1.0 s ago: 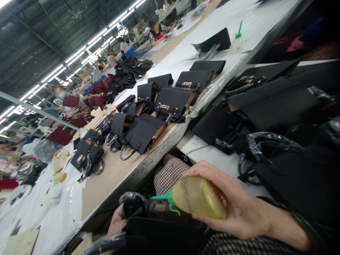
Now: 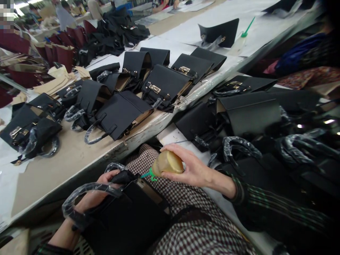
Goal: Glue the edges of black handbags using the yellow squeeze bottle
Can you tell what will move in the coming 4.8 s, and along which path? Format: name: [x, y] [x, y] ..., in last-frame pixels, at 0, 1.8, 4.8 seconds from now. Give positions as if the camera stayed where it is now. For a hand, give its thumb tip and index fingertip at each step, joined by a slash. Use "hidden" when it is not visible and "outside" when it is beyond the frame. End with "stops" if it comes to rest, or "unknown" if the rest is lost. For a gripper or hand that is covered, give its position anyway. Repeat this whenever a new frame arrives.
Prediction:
yellow squeeze bottle with green nozzle: [166, 164] [189, 165] [189, 181]
left hand: [124, 184]/[127, 177] [115, 237]/[115, 237] unknown
right hand: [161, 175]/[161, 152] [185, 166]/[185, 157] [184, 180]/[186, 176]

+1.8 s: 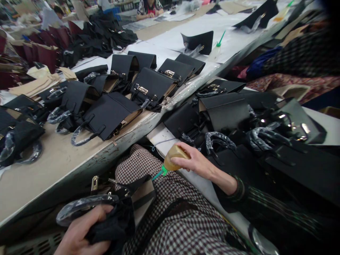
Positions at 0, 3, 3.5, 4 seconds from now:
yellow squeeze bottle with green nozzle: [175, 158] [176, 174] [181, 188] [181, 187]
black handbag with wrapped handles: [120, 216] hidden hidden [128, 222]
right hand: [171, 159]/[172, 152] [171, 172]/[174, 169] [176, 184]/[174, 182] [180, 186]/[173, 178]

